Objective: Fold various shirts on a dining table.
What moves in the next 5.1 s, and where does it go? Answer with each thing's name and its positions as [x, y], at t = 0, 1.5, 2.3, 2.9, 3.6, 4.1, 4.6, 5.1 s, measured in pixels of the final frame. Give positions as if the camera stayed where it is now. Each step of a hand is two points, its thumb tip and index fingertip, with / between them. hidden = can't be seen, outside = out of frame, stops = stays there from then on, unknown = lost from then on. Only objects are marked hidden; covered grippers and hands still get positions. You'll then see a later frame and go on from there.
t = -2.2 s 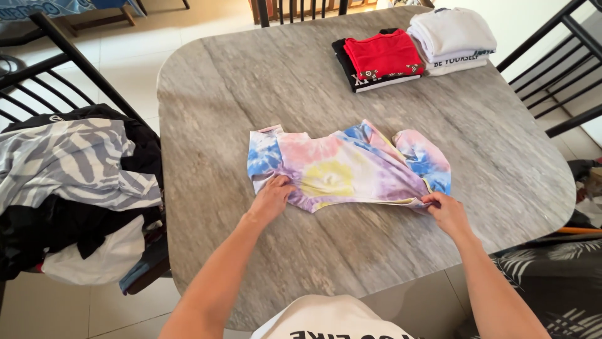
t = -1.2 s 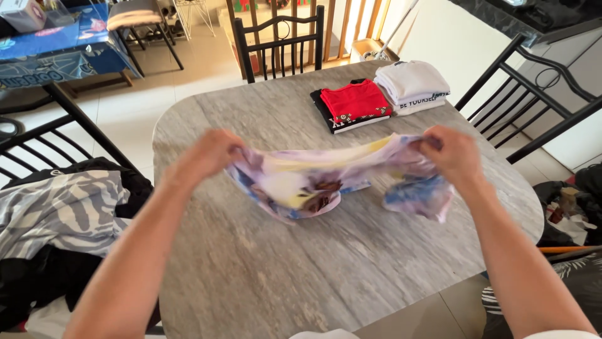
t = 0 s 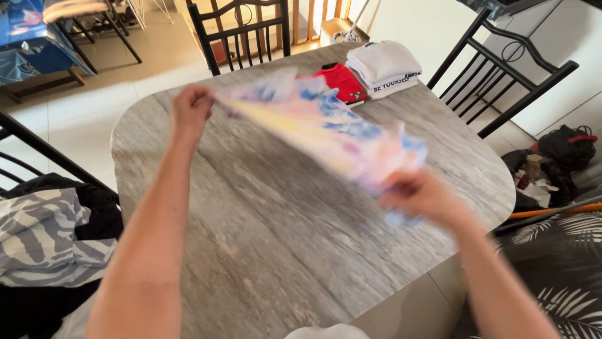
pastel tie-dye shirt: [320, 132] [280, 198] [281, 183] [274, 201] [283, 208] [279, 212] [286, 210] [291, 208]
left hand: [212, 98]/[212, 92] [229, 183]/[228, 175] [223, 168]/[204, 157] [274, 254]/[262, 229] [286, 280]/[271, 245] [314, 272]/[306, 263] [307, 289]/[305, 285] [285, 269]/[268, 246]
right hand: [387, 202]/[382, 192] [324, 175]/[324, 168] [303, 125]/[302, 113] [337, 203]/[339, 187] [362, 231]/[360, 211] [379, 238]/[384, 232] [396, 242]/[396, 235] [362, 246]/[363, 220]

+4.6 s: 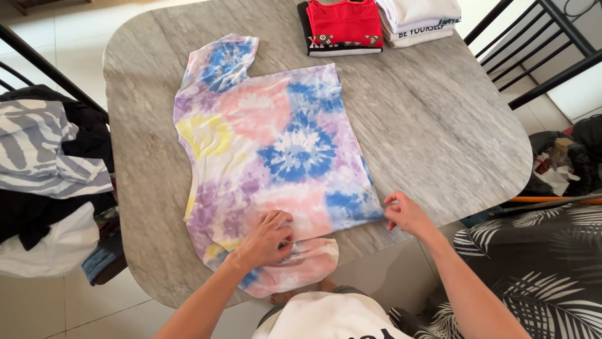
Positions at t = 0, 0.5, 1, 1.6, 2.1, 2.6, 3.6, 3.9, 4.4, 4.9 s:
pastel tie-dye shirt: [276, 165] [282, 164] [279, 168] [270, 154] [272, 146] [276, 148] [261, 150] [262, 148] [263, 145] [267, 146]
left hand: [287, 246]/[285, 242] [268, 224]/[254, 199] [263, 304]/[259, 294] [214, 177]/[221, 172] [237, 170]/[239, 151] [227, 236]/[209, 216] [196, 191]/[204, 198] [214, 174]/[216, 183] [211, 165]/[221, 169] [197, 131]/[205, 135]
right hand: [386, 212]/[387, 205] [351, 212]/[355, 185] [382, 229]/[381, 222] [366, 163]/[368, 155] [347, 154]/[350, 141] [330, 194]/[327, 172] [257, 175]/[256, 181] [263, 186]/[266, 195] [262, 165]/[256, 165] [263, 134]/[260, 129]

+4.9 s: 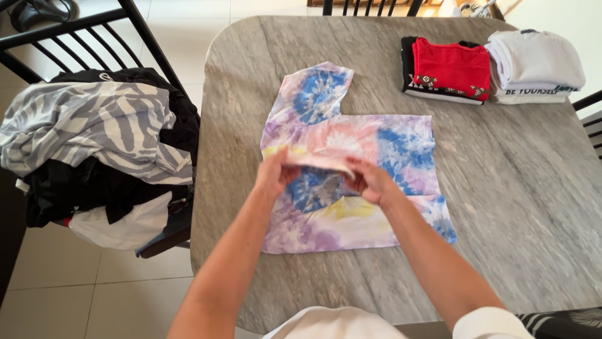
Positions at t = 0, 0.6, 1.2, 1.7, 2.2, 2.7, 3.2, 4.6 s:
pastel tie-dye shirt: [350, 177] [351, 180] [352, 182] [352, 182] [350, 193] [343, 210] [348, 212] [350, 241]
left hand: [286, 149]/[291, 153] [282, 230]/[285, 210] [327, 232]/[317, 198] [332, 239]/[317, 202] [310, 241]/[293, 209] [252, 156]/[243, 147] [272, 143]/[267, 145] [274, 228]/[265, 221]
right hand: [350, 165]/[346, 158] [346, 230]/[341, 218] [340, 206]/[338, 195] [338, 213]/[338, 210] [388, 225]/[396, 200] [412, 164]/[413, 151] [423, 148]/[424, 144] [339, 214]/[340, 196]

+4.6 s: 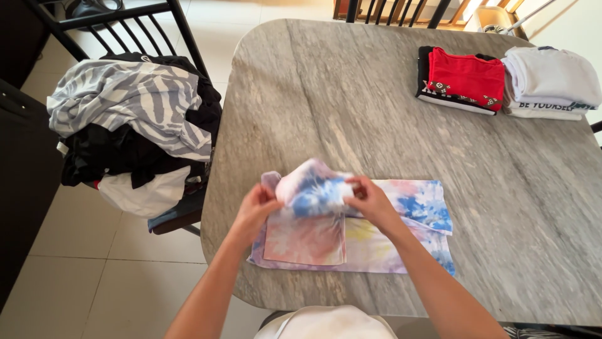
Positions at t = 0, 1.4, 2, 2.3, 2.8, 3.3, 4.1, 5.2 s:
pastel tie-dye shirt: [353, 224] [354, 221] [353, 223] [355, 221] [361, 224] [361, 220] [376, 224] [360, 225]
left hand: [282, 204]/[274, 197] [294, 192]/[287, 191] [285, 196]/[277, 201] [284, 203]/[289, 188] [297, 196]/[292, 188] [303, 205]/[285, 182] [373, 249]/[372, 213] [387, 267]/[388, 224]
right hand: [345, 199]/[347, 183] [351, 201]/[349, 191] [351, 211]/[347, 201] [348, 204]/[346, 187] [359, 205]/[362, 188] [403, 200]/[413, 181] [463, 226]/[456, 222] [388, 232]/[393, 210]

